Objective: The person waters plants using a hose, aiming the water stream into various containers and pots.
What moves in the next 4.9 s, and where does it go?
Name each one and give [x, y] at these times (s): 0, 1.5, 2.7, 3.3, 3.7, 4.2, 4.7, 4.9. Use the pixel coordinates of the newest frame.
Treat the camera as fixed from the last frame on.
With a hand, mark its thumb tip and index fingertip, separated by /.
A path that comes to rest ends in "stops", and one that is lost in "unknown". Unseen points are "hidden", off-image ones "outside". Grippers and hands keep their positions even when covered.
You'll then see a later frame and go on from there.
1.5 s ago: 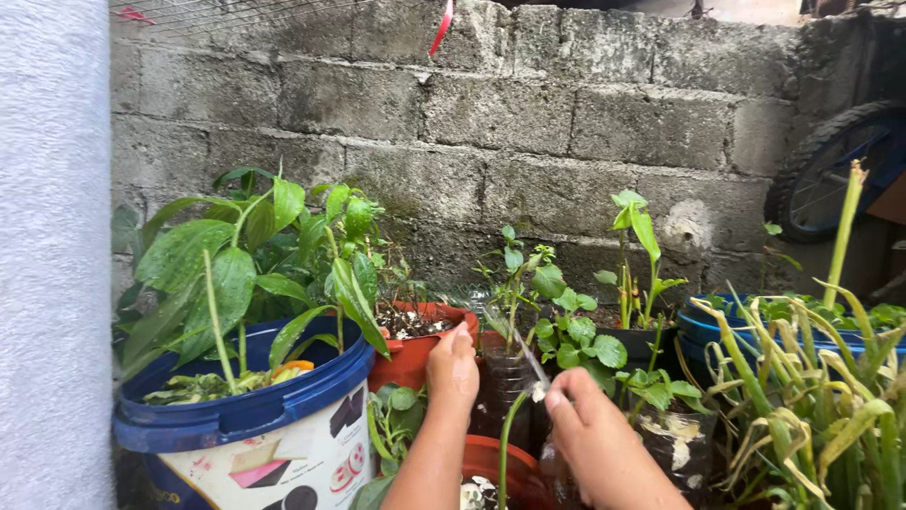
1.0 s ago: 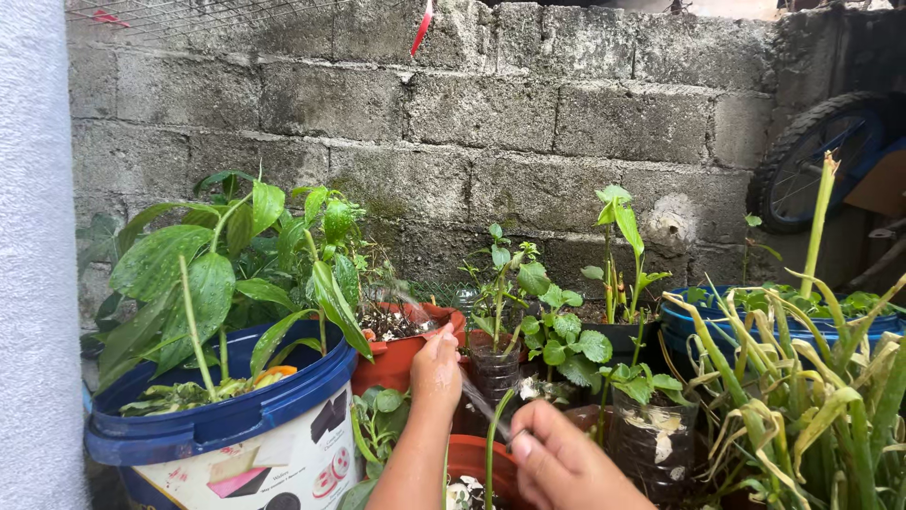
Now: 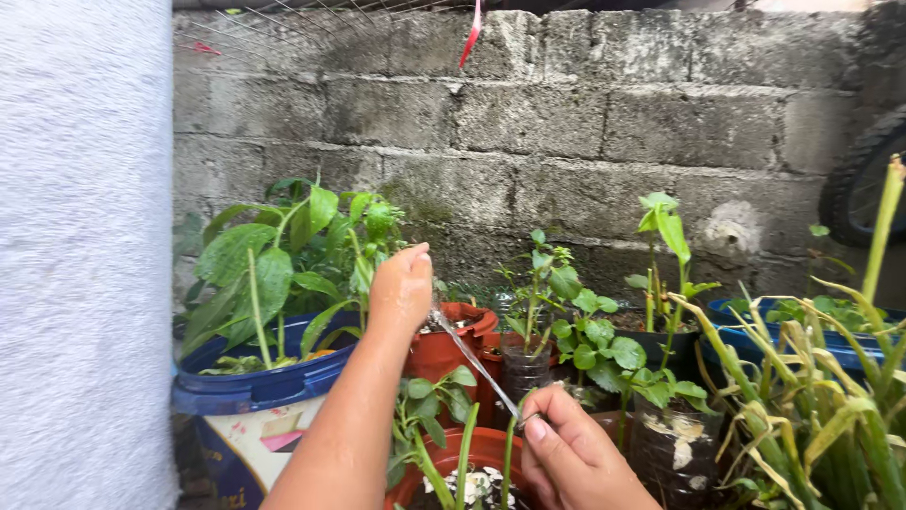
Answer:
tan garden hose: [522, 424] [496, 433] hidden [423, 503] [364, 449] [356, 435] [370, 423] [373, 430]
left hand: [422, 259]/[424, 249] [424, 349]/[421, 333] [447, 361]/[450, 343] [306, 293]/[315, 278] [315, 313]/[320, 293] [338, 296]/[338, 289] [335, 294]/[342, 284] [337, 297]/[345, 289]
right hand: [530, 426]/[528, 430] [495, 442]/[496, 446] [451, 431]/[454, 433] [354, 363]/[357, 371] [318, 307]/[328, 315] [317, 294]/[336, 293] [312, 309]/[327, 315] [317, 310]/[332, 318]

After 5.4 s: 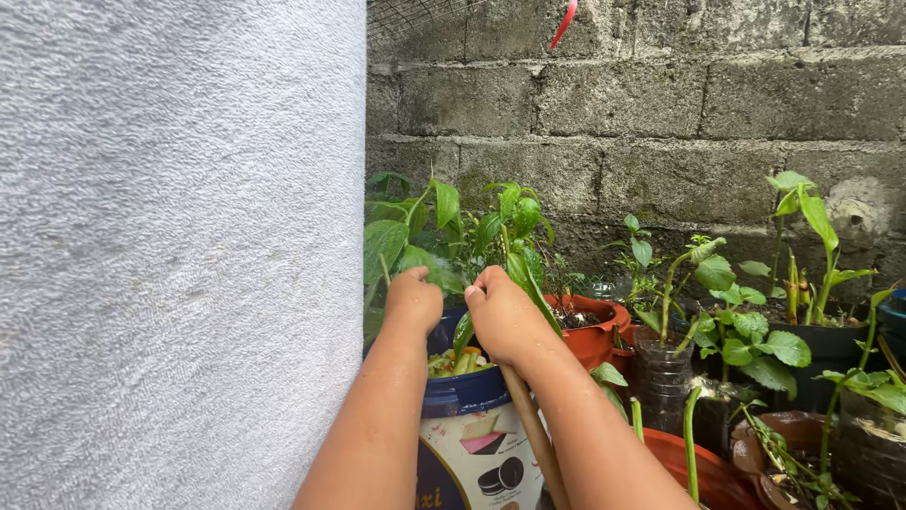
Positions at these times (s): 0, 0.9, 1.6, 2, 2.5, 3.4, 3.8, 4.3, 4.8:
left hand: [427, 289]/[425, 269] [440, 300]/[436, 281] [443, 304]/[438, 284] unknown

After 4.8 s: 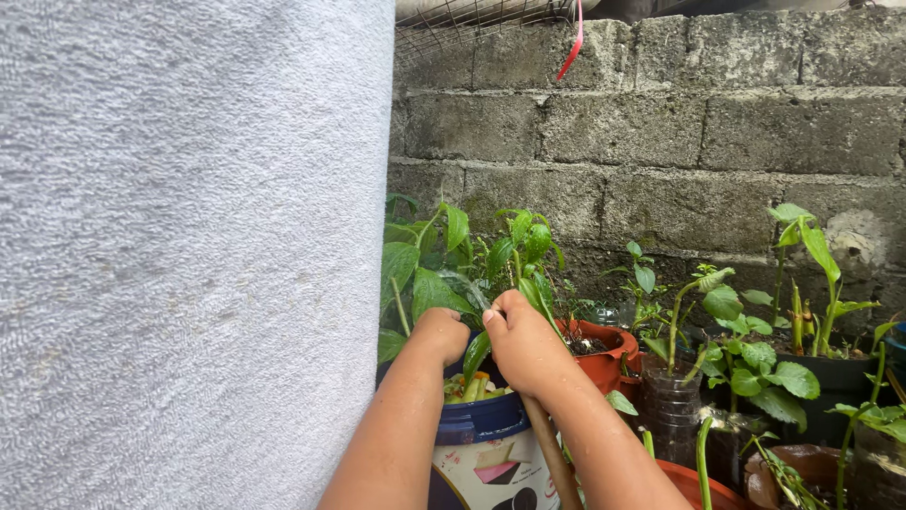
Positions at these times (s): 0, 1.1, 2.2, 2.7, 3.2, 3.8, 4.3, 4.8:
left hand: [459, 332]/[458, 317] [458, 341]/[457, 326] [462, 342]/[462, 330] stops

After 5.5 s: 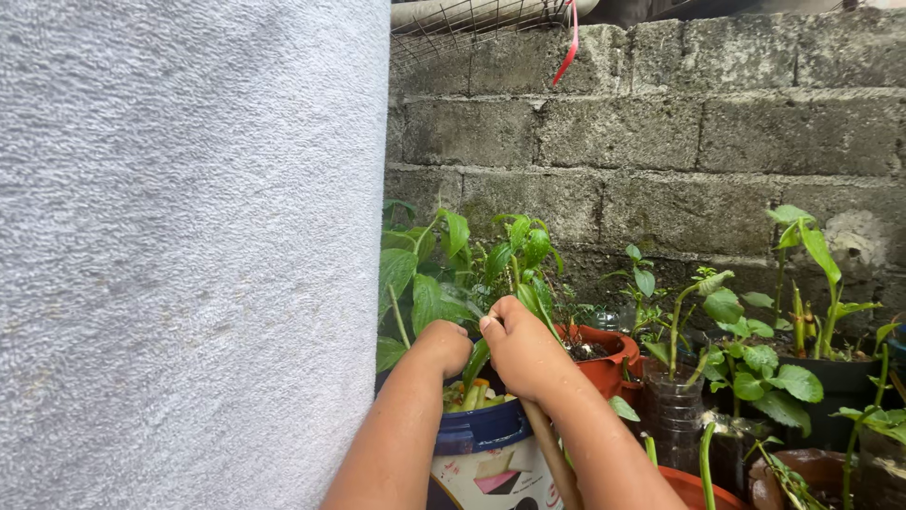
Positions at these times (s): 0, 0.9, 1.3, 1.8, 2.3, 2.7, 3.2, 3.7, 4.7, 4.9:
left hand: [464, 344]/[467, 338] [467, 347]/[469, 343] [463, 346]/[465, 347] [465, 348]/[468, 350] [465, 348]/[467, 349] [463, 349]/[466, 354] stops
right hand: [485, 320]/[494, 324] [488, 323]/[498, 329] [485, 323]/[492, 328] [488, 319]/[499, 325] [489, 316]/[498, 318] [490, 319]/[498, 325] [489, 318]/[498, 320] [480, 331]/[487, 344] [484, 320]/[493, 324] [486, 324]/[495, 326]

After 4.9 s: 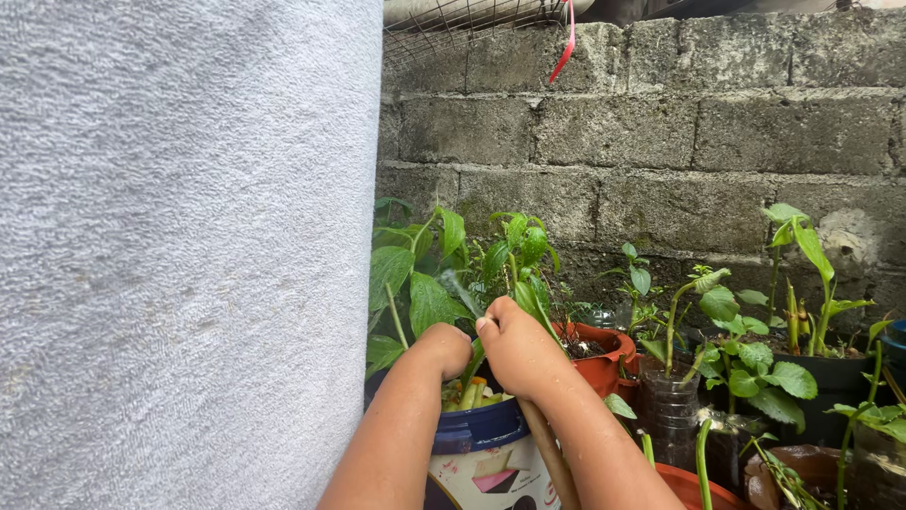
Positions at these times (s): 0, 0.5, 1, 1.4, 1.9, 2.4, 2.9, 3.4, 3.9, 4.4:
left hand: [464, 349]/[463, 354] [463, 348]/[459, 354] [464, 348]/[462, 355] [462, 352]/[461, 358] [464, 353]/[461, 359] [465, 351]/[462, 358] [464, 355]/[462, 358] [442, 304]/[428, 281] [443, 306]/[432, 289] [450, 319]/[443, 300]
right hand: [482, 321]/[491, 323] [488, 315]/[498, 318] [479, 322]/[489, 326] [487, 316]/[498, 319] [481, 322]/[492, 326] [484, 318]/[495, 322] [479, 324]/[489, 334] [469, 329]/[478, 337] [478, 317]/[487, 319] [479, 314]/[489, 317]

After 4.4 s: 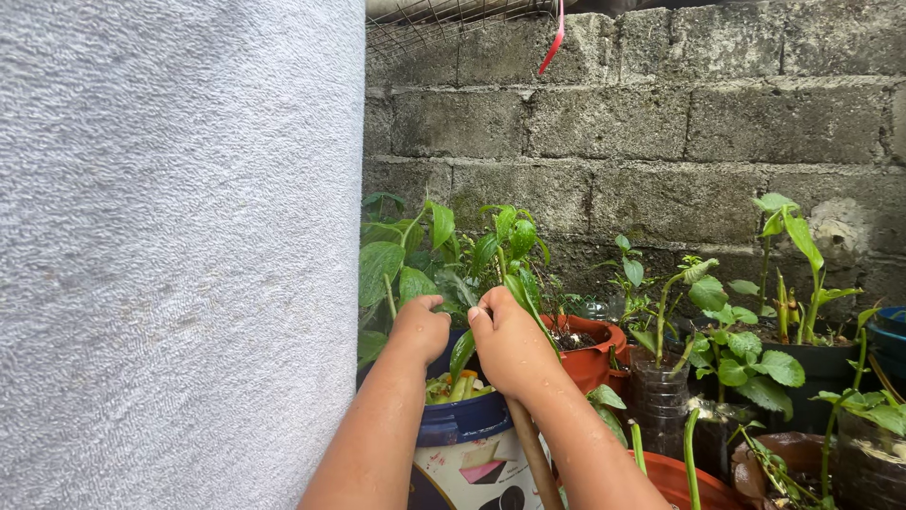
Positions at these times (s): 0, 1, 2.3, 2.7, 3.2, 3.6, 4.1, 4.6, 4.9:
tan garden hose: [534, 452] [541, 452] [533, 407] [535, 406] [539, 415] stops
right hand: [474, 311]/[484, 314] [463, 326]/[473, 333] [460, 304]/[465, 316] [468, 298]/[474, 308] [458, 298]/[464, 313] [479, 282]/[482, 294] [470, 291]/[472, 304] [472, 293]/[477, 306] [468, 297]/[473, 312]

